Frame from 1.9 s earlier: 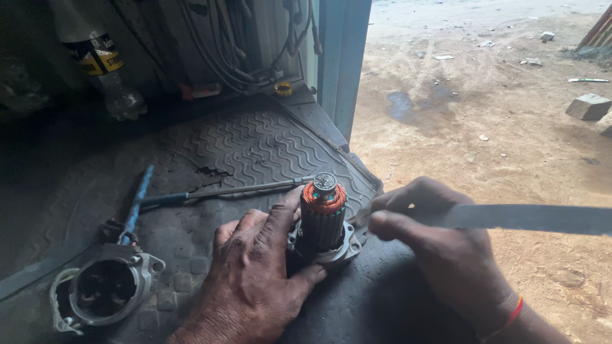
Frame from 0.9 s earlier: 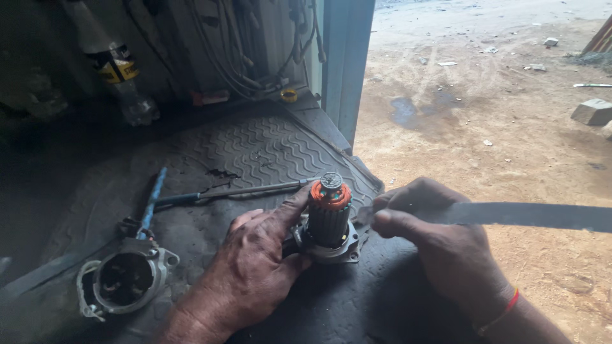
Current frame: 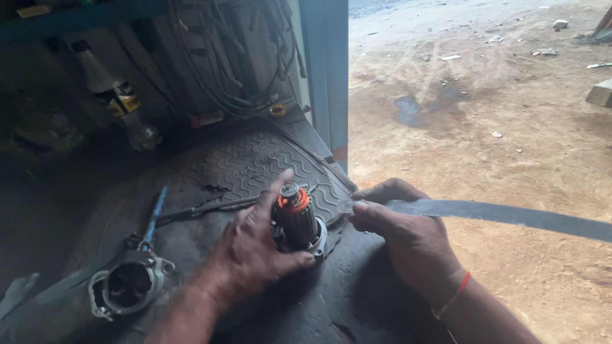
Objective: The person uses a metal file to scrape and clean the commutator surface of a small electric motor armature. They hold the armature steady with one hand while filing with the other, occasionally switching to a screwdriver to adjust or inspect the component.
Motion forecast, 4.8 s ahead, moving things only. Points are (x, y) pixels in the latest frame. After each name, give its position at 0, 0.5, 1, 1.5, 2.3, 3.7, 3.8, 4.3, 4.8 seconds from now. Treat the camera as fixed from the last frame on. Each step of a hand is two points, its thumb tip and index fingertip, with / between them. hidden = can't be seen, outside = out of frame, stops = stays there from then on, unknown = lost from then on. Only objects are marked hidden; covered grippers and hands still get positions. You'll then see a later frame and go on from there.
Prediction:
long flat metal hacksaw blade: (488, 213) (456, 216) (428, 263) (425, 259) (436, 257) stops
left hand: (315, 261)/(290, 163) (321, 263)/(282, 175) (320, 259)/(283, 182) (319, 261)/(282, 184) (315, 262)/(284, 189) (325, 263)/(274, 173) (326, 257)/(268, 172) (313, 260)/(281, 186) (311, 258)/(282, 177)
right hand: (363, 207)/(362, 199) (346, 241)/(347, 226) (333, 256)/(346, 242) (330, 245)/(341, 234) (338, 249)/(349, 241) (326, 235)/(337, 229) (325, 234)/(335, 229) (330, 247)/(342, 241) (329, 233)/(342, 229)

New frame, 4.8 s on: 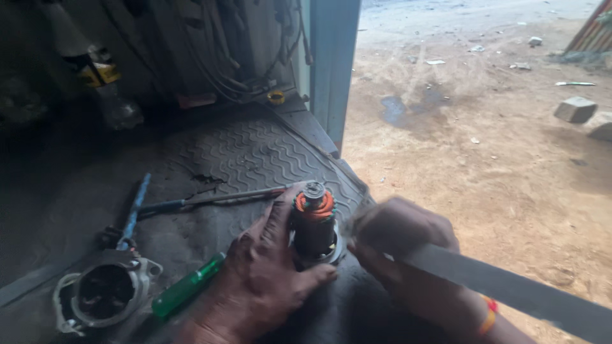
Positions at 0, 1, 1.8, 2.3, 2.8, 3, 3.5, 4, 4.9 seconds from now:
long flat metal hacksaw blade: (488, 279) (485, 301) (484, 293) (493, 293) (491, 284) (490, 280) (492, 277) (490, 267) (487, 262)
left hand: (331, 272)/(299, 178) (342, 281)/(298, 175) (337, 280)/(298, 178) (325, 277)/(312, 193) (325, 277)/(310, 205) (329, 278)/(314, 205) (331, 277)/(316, 208) (335, 277)/(318, 207) (333, 279)/(318, 215)
right hand: (354, 245)/(369, 241) (353, 266)/(372, 257) (356, 255)/(371, 248) (358, 255)/(369, 248) (355, 250)/(368, 244) (355, 247)/(368, 241) (351, 240)/(363, 230) (357, 245)/(365, 234) (356, 262)/(367, 252)

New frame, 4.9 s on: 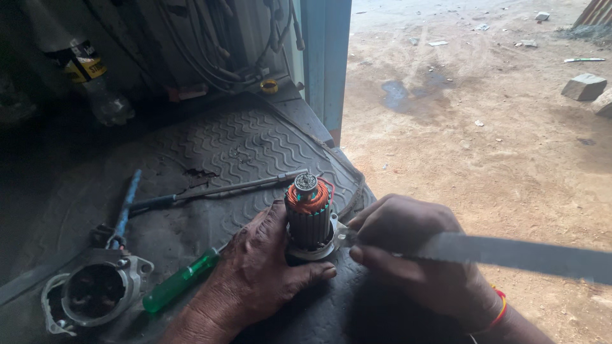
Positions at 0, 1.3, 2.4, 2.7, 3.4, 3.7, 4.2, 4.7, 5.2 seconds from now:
copper-wound motor armature with end cap: (310, 217) (302, 204) (292, 198) (298, 203) (303, 212) stops
long flat metal hacksaw blade: (492, 251) (526, 212) (498, 227) (497, 234) (504, 216) (502, 188) (506, 199) (501, 186) (503, 183)
left hand: (332, 270)/(316, 206) (330, 252)/(312, 189) (324, 248)/(301, 181) (325, 255)/(301, 200) (328, 262)/(301, 199) (334, 257)/(294, 195) (332, 262)/(302, 196) (324, 268)/(313, 205) (325, 268)/(312, 207)
right hand: (355, 253)/(367, 243) (387, 223)/(378, 205) (375, 232)/(362, 221) (374, 237)/(361, 225) (381, 217)/(364, 208) (361, 213)/(357, 210) (362, 207)/(358, 209) (359, 212)/(355, 213) (359, 214)/(354, 216)

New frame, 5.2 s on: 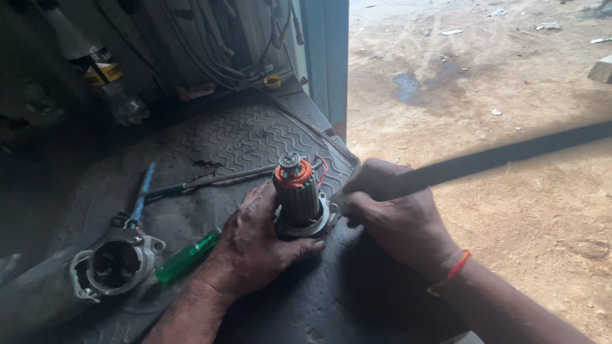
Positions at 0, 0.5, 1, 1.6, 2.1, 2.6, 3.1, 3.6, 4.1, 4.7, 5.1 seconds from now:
long flat metal hacksaw blade: (483, 161) (494, 182) (485, 159) (478, 159) (454, 169) (510, 160) (511, 163) (423, 184) (419, 190) (439, 180) (443, 183)
left hand: (317, 246)/(305, 190) (316, 247)/(305, 191) (317, 248)/(307, 190) (322, 244)/(304, 189) (322, 248)/(306, 191) (311, 244)/(298, 184) (321, 241)/(299, 174) (318, 250)/(293, 183) (325, 250)/(291, 180) (316, 253)/(291, 173) (319, 247)/(288, 176)
right hand: (348, 196)/(345, 198) (350, 186)/(355, 187) (339, 191)/(344, 189) (343, 193)/(345, 187) (344, 195)/(341, 191) (345, 190)/(344, 192) (345, 199)/(346, 196) (333, 202)/(338, 200) (339, 211)/(333, 206) (354, 193)/(349, 192) (345, 196)/(346, 194)

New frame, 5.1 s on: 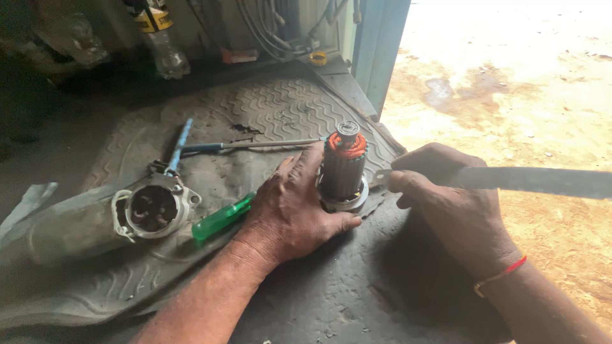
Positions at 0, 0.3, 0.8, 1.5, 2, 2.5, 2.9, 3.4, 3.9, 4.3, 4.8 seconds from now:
copper-wound motor armature with end cap: (343, 169) (349, 171) (351, 166) (337, 165) (339, 165) (339, 162) (342, 163) (323, 145) (327, 148) (337, 155) (342, 164)
long flat metal hacksaw blade: (507, 179) (482, 183) (385, 177) (505, 174) (536, 176) (551, 173) (562, 164) (558, 171) (551, 177) (558, 159) (553, 146)
left hand: (357, 223)/(337, 147) (359, 223)/(335, 140) (362, 228)/(338, 140) (359, 220)/(349, 160) (355, 218)/(346, 161) (355, 214)/(349, 166) (362, 205)/(351, 151) (346, 169)/(347, 162) (351, 185)/(341, 146) (355, 198)/(344, 146) (360, 205)/(352, 151)
right hand: (394, 177)/(393, 175) (396, 188)/(396, 178) (370, 189)/(368, 178) (384, 185)/(386, 170) (391, 182)/(390, 170) (389, 182)/(385, 179) (406, 175)/(402, 157) (410, 173)/(405, 153) (395, 180)/(390, 168) (424, 163)/(417, 147) (394, 175)/(388, 164)

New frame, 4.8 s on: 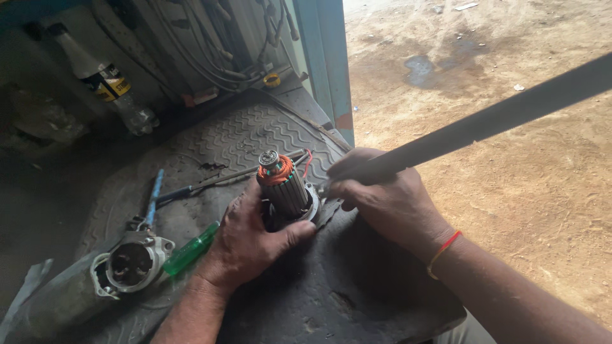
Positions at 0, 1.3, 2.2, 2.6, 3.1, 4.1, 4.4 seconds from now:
long flat metal hacksaw blade: (469, 130) (460, 129) (446, 116) (464, 126) (447, 113) (417, 134) (415, 128)
left hand: (310, 226)/(292, 175) (313, 232)/(291, 175) (316, 232)/(289, 174) (315, 232)/(291, 174) (316, 232)/(291, 173) (318, 238)/(287, 174) (318, 238)/(286, 176)
right hand: (335, 189)/(330, 180) (339, 166)/(335, 164) (330, 179)/(328, 177) (333, 170)/(329, 166) (329, 184)/(327, 181) (331, 184)/(328, 183) (331, 189)/(328, 189)

